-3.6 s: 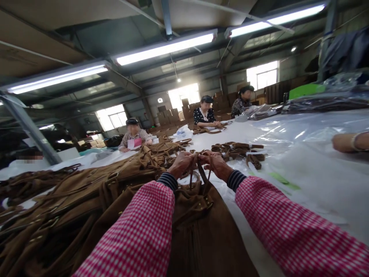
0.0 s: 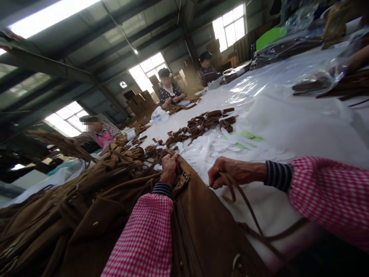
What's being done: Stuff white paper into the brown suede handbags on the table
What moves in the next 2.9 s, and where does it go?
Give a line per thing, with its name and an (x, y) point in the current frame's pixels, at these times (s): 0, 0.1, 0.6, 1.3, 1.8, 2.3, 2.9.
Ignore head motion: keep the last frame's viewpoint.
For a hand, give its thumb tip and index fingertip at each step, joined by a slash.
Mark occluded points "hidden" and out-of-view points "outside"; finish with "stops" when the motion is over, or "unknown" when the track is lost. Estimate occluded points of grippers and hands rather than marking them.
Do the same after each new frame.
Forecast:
brown suede handbag: (199, 231) (201, 234) (209, 276) (187, 249) (191, 258) (196, 254) (198, 254)
left hand: (177, 152)/(179, 154) (178, 151)/(179, 154) (221, 226)/(218, 205) outside (219, 210)/(205, 179) (218, 208)/(203, 177) (221, 211)/(202, 177)
right hand: (213, 189)/(213, 191) (213, 189)/(215, 192) (244, 160)/(249, 161) (226, 190)/(227, 195) (220, 185)/(215, 184) (225, 191)/(223, 197) (225, 196)/(225, 195)

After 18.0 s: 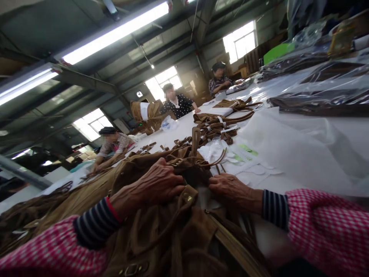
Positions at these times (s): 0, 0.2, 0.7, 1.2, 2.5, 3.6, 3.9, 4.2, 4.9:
brown suede handbag: (176, 235) (176, 235) (181, 223) (187, 214) (182, 217) (189, 207) (193, 211) stops
left hand: (190, 190)/(178, 193) (185, 194)/(177, 199) (192, 199)/(186, 201) (189, 190)/(183, 199) (191, 186)/(187, 191) (190, 182)/(188, 188) (193, 184)/(193, 189) (189, 182)/(191, 188) (187, 183)/(189, 188)
right hand: (213, 193)/(216, 196) (206, 190)/(207, 189) (203, 176)/(202, 177) (192, 177)/(192, 179) (197, 185)/(198, 187) (198, 169)/(191, 162) (223, 151)/(221, 152) (249, 148)/(246, 147) (239, 144)/(241, 149)

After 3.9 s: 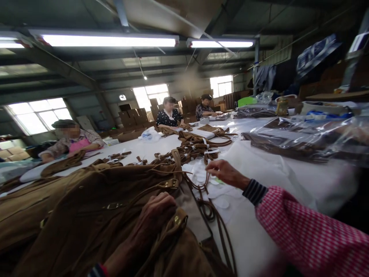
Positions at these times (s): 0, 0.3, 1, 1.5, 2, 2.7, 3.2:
brown suede handbag: (170, 242) (172, 242) (169, 243) (162, 249) (157, 249) (157, 242) (157, 243)
small green paper tag: hidden hidden (219, 172) (210, 166) (178, 201) (175, 201) hidden
left hand: (176, 206)/(174, 213) (171, 204)/(172, 212) (170, 205)/(170, 212) (174, 212)/(172, 218) (172, 211)/(167, 214) (160, 213)/(168, 215) (169, 206)/(163, 216)
right hand: (209, 172)/(206, 174) (229, 172)/(227, 171) (221, 168)/(222, 172) (214, 172)/(215, 174) (182, 204)/(182, 207) (177, 201)/(180, 203) unknown

